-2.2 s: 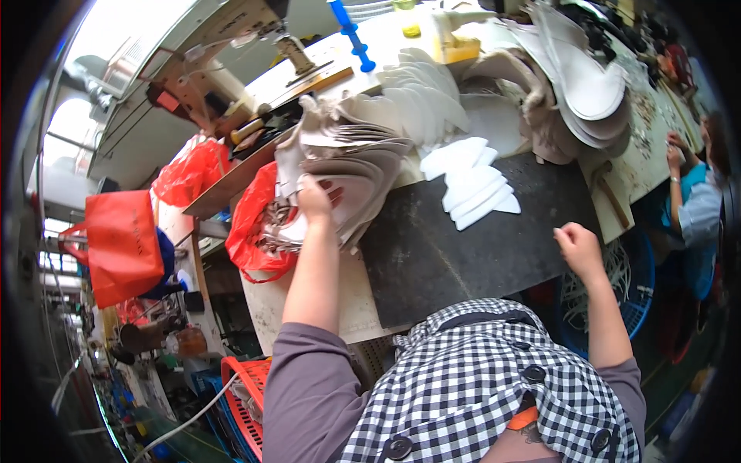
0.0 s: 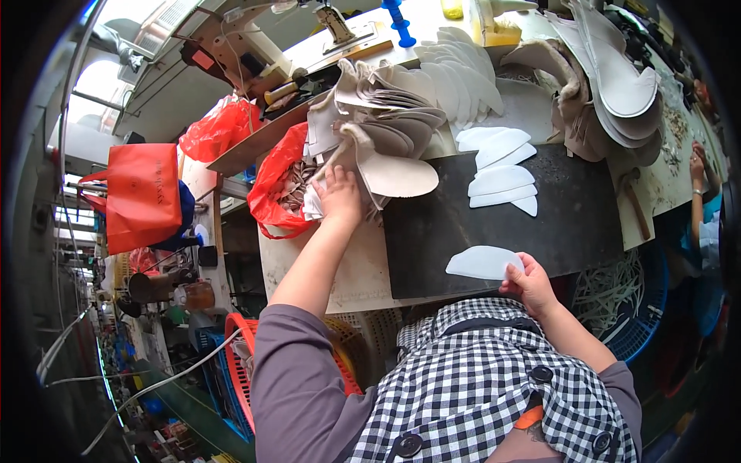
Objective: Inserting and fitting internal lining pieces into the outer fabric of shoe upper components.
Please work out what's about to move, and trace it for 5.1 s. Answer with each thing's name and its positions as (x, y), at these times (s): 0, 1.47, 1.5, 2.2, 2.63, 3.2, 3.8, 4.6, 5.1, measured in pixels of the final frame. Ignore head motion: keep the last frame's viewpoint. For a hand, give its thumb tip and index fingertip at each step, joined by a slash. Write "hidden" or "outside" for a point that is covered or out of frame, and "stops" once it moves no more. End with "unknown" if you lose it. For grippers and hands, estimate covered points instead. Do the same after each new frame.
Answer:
beige fur-lined boot upper: (373, 168) (475, 208) (474, 210) (478, 226) (470, 233) (465, 229) stops
white half-moon lining piece: (484, 263) (447, 300) (443, 300) (449, 240) (448, 275) hidden hidden hidden hidden
left hand: (352, 192)/(348, 179) (454, 236)/(463, 220) (456, 234)/(463, 220) (450, 235)/(457, 224) (426, 252)/(433, 239) (426, 258)/(436, 239) (425, 262)/(439, 242) (439, 296)/(433, 266) (436, 261)/(429, 236)
right hand: (509, 264)/(507, 262) (467, 294)/(463, 285) (464, 292)/(461, 284) (467, 240)/(464, 221) (465, 257)/(468, 234) (462, 242)/(470, 212) (458, 240)/(468, 219) unknown

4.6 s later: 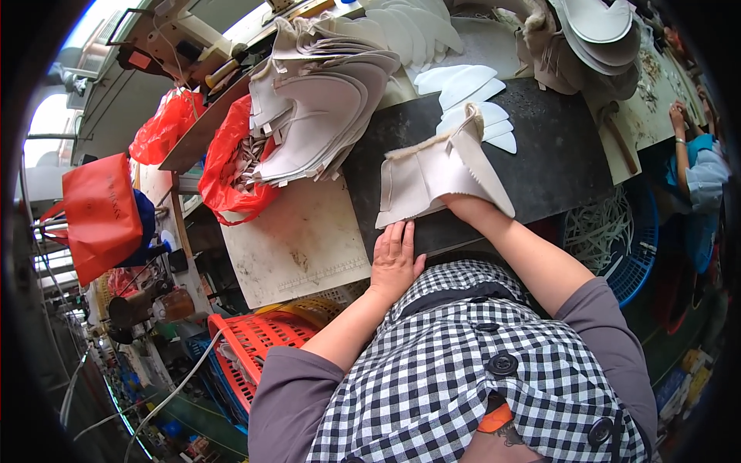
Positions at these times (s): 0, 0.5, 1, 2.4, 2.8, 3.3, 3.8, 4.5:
beige fur-lined boot upper: (438, 174) (440, 171) (444, 167) (443, 164) (443, 164) (442, 168) (442, 165) (451, 159)
left hand: (421, 256)/(409, 223) (411, 218)/(400, 191) (395, 186)/(392, 184) (392, 195)/(400, 184) (392, 195)/(399, 185) (396, 199)/(402, 185) (449, 241)/(431, 193) (447, 237)/(438, 189)

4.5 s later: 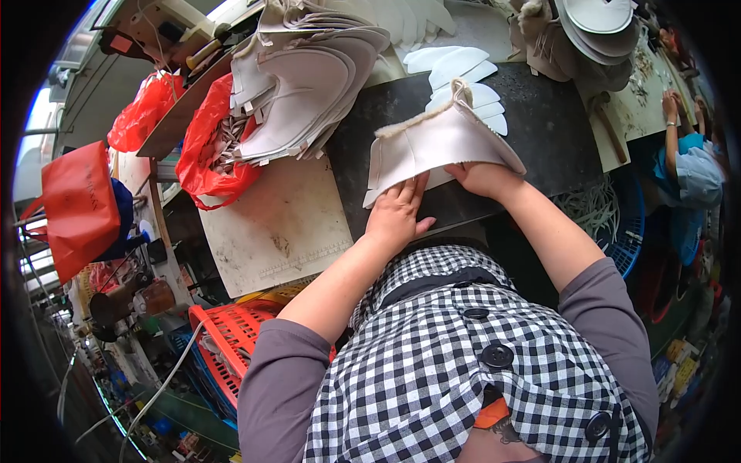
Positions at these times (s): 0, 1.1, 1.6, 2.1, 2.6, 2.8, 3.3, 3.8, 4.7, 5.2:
beige fur-lined boot upper: (438, 141) (420, 156) (427, 160) (446, 151) (506, 1) outside outside (587, 8) stops
white half-moon lining piece: (479, 94) (479, 94) (479, 94) (479, 94) (479, 94) (479, 94) (479, 94) (479, 94) (457, 101) (452, 142)
left hand: (433, 220)/(424, 171) (405, 207)/(407, 169) (404, 255)/(426, 231) (442, 190)/(449, 158) (441, 219)/(463, 198) (444, 216)/(463, 199) (436, 219)/(456, 206) (377, 174)/(387, 158) (296, 110)/(286, 99) (324, 311)/(327, 306)
right hand: (450, 163)/(449, 158) (444, 187)/(429, 182) (453, 190)/(447, 185) (496, 133)/(500, 113) (572, 37)/(583, 24) (596, 24)/(607, 27) (598, 8)/(602, 18) (616, 37)/(626, 40) (479, 112)/(491, 91) (483, 148)/(483, 143)

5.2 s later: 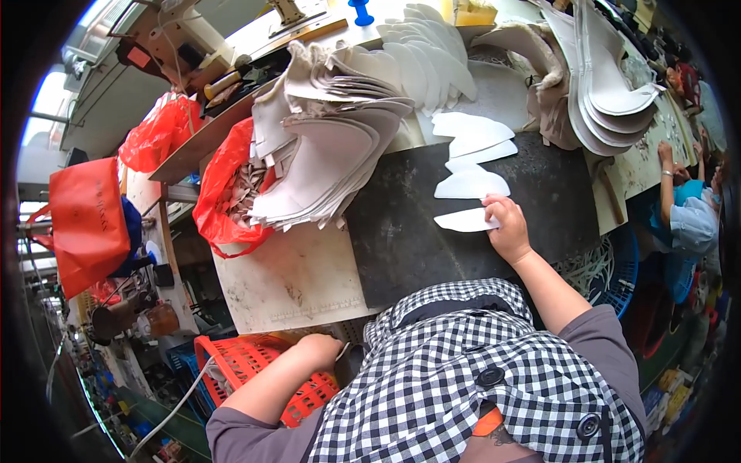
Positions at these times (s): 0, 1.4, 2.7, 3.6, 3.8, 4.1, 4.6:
beige fur-lined boot upper: (321, 162) (416, 234) (451, 239) (454, 230) stops
white half-moon lining piece: (467, 220) (568, 200) (441, 300) (426, 276) hidden hidden hidden
left hand: (333, 354)/(335, 349) (421, 259)/(422, 241) (420, 214)/(415, 206) (405, 257)/(410, 238) (403, 254)/(408, 237) (410, 258)/(411, 241) (413, 272)/(418, 245)
right hand: (493, 216)/(493, 214) (565, 207)/(558, 199) (460, 296)/(451, 285) (449, 257)/(462, 209) (448, 252)/(462, 208) (447, 248)/(461, 210) (443, 245)/(448, 219)

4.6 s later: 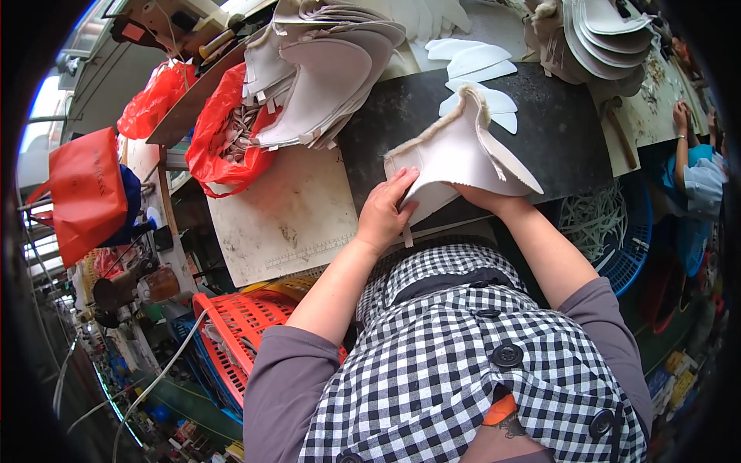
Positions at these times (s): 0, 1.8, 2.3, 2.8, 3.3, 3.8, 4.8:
beige fur-lined boot upper: (454, 156) (458, 150) (459, 178) (448, 176) (437, 164) (438, 163) (431, 161)
left hand: (414, 205)/(417, 173) (418, 200)/(400, 157) (395, 219)/(415, 196) (391, 243)/(407, 211) (414, 207)/(428, 174) (446, 197)/(462, 169) (415, 204)/(420, 195)
right hand: (444, 170)/(448, 143) (432, 183)/(417, 168) (450, 213)/(430, 203) (442, 212)/(421, 200) (440, 207)/(435, 198) (476, 206)/(474, 199) (447, 201)/(439, 184)

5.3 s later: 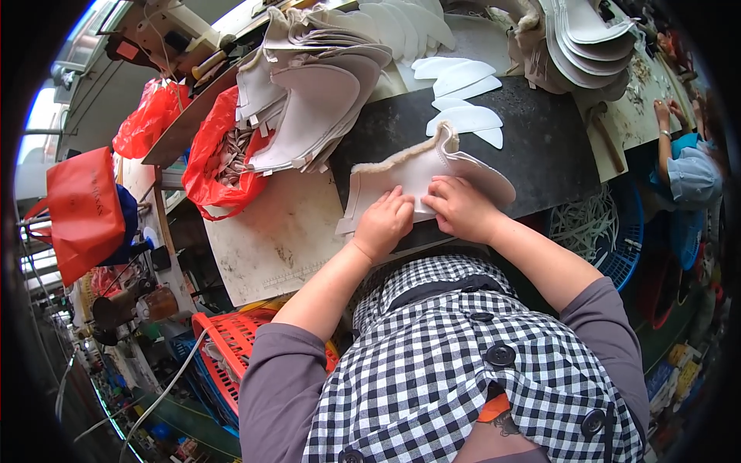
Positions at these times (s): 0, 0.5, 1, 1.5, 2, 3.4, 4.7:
beige fur-lined boot upper: (419, 179) (418, 180) (428, 178) (423, 180) (436, 179) outside (591, 7)
left hand: (407, 216)/(409, 208) (416, 215)/(414, 173) (418, 226)/(436, 205) (461, 226)/(475, 199) (398, 231)/(386, 195) (386, 235)/(371, 200) (546, 80)/(555, 37)
right hand: (439, 216)/(428, 199) (431, 199)/(425, 190) (463, 211)/(451, 207) (522, 175)/(521, 155) (501, 173)/(502, 166) (577, 25)/(588, 21) (577, 147)/(588, 131)

